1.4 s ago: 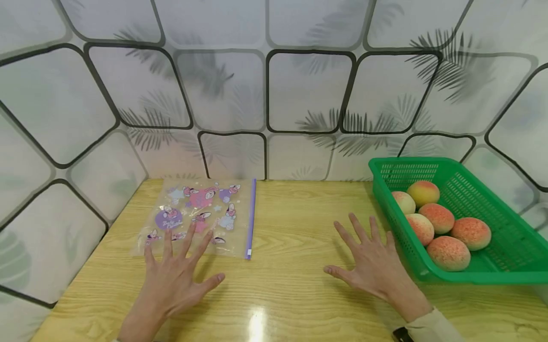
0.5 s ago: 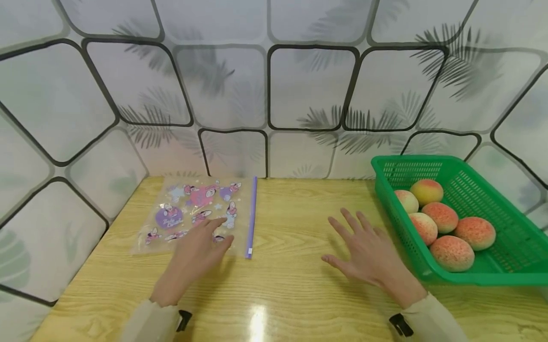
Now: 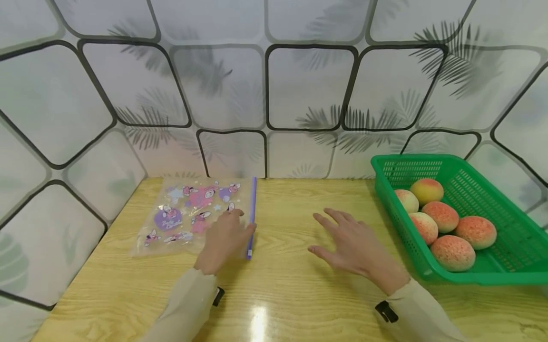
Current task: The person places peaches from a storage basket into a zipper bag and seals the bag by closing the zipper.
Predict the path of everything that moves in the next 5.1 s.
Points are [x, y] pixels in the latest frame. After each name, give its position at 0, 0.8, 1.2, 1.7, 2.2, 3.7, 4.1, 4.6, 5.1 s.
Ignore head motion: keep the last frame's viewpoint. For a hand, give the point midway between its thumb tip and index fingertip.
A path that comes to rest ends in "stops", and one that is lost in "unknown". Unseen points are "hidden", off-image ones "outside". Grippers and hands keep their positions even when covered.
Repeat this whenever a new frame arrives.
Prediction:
clear zipper bag with purple cartoon print: [198, 217] [198, 216] [198, 215] [210, 220] [240, 223] [265, 224] [273, 229] [276, 238] [276, 234]
left hand: [248, 220] [244, 229] [243, 230] [255, 229] [281, 233] [287, 227] [285, 218] [275, 214] [270, 210]
right hand: [311, 231] [310, 227] [309, 225] [306, 224] [307, 219] [323, 213] [308, 215] [319, 226] [315, 223]

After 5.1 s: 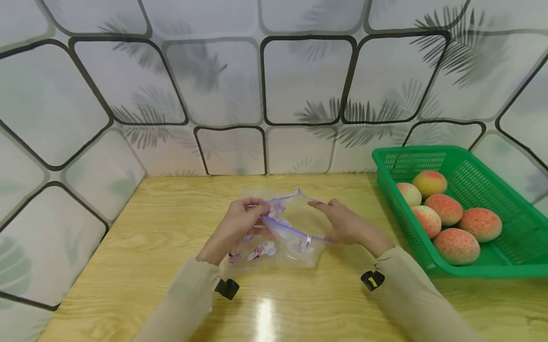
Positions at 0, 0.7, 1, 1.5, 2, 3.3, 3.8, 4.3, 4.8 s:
pink and cream peach: [426, 221] [426, 221] [426, 221] [426, 221] [426, 221] [426, 221] [426, 221] [425, 221] [426, 208]
right hand: [316, 219] [318, 202] [321, 201] [359, 194] [398, 182] [416, 212] [413, 219] [415, 224] [420, 209]

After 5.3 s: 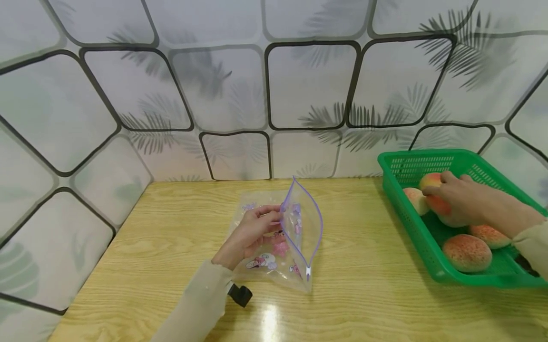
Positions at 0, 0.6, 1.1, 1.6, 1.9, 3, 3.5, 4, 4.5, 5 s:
clear zipper bag with purple cartoon print: [278, 237] [278, 237] [279, 238] [280, 238] [282, 238] [289, 241] [287, 240] [285, 237] [279, 228] [282, 230]
pink and cream peach: [442, 199] [445, 186] [435, 182] [413, 179] [396, 181] [331, 205] [337, 234] [331, 236] [295, 238] [256, 239]
left hand: [284, 212] [285, 211] [286, 210] [289, 210] [290, 211] [297, 213] [295, 211] [286, 206] [275, 196] [278, 195]
right hand: [429, 202] [444, 192] [432, 193] [405, 190] [392, 192] [330, 217] [334, 241] [323, 236] [315, 221] [315, 220]

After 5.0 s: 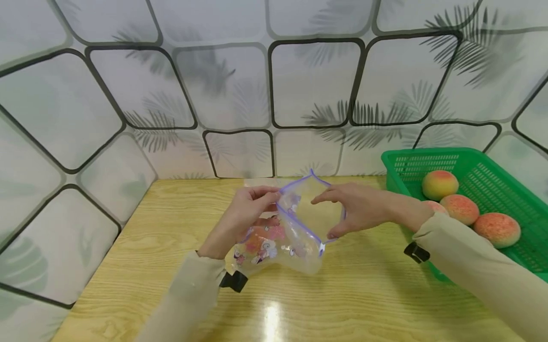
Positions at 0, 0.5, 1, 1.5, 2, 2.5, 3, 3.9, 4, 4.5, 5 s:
pale cream peach with red blush: [434, 210] [434, 210] [434, 210] [434, 210] [434, 210] [434, 217] [435, 216] [444, 202] [446, 199] [452, 189] [453, 183]
right hand: [318, 218] [342, 201] [380, 184] [409, 176] [429, 196] [428, 219] [423, 212] [440, 206] [441, 201] [446, 187] [448, 187]

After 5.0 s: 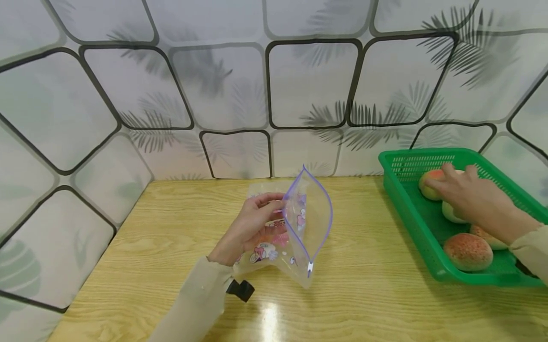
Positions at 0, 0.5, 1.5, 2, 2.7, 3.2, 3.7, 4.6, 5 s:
pale cream peach with red blush: [451, 183] [448, 180] [435, 176] [413, 174] [372, 182] [348, 190] [331, 198] [337, 227] [331, 216]
left hand: [287, 200] [288, 201] [292, 200] [294, 200] [295, 200] [296, 200] [296, 200] [288, 196] [279, 190]
right hand: [445, 188] [444, 188] [428, 183] [410, 185] [368, 194] [344, 206] [326, 214] [329, 233] [325, 223]

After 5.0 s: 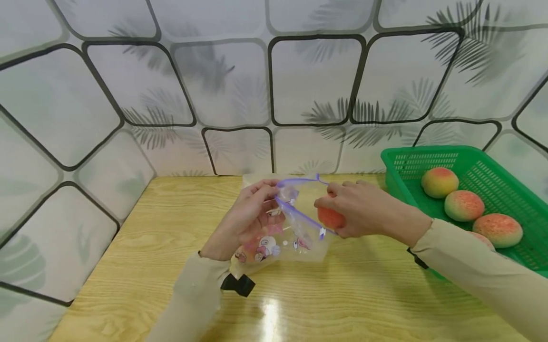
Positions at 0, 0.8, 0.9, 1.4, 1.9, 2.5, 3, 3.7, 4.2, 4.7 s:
clear zipper bag with purple cartoon print: [283, 222] [283, 223] [282, 222] [282, 210] [293, 227] stops
pale cream peach with red blush: [333, 214] [272, 226] [272, 225] [290, 218] [287, 228] [287, 225] [284, 225] stops
left hand: [280, 187] [279, 188] [278, 185] [271, 158] [293, 192] stops
right hand: [327, 221] [324, 219] [324, 217] [319, 202] [334, 218] [339, 213] [365, 200] [399, 187] [417, 187] [445, 222]

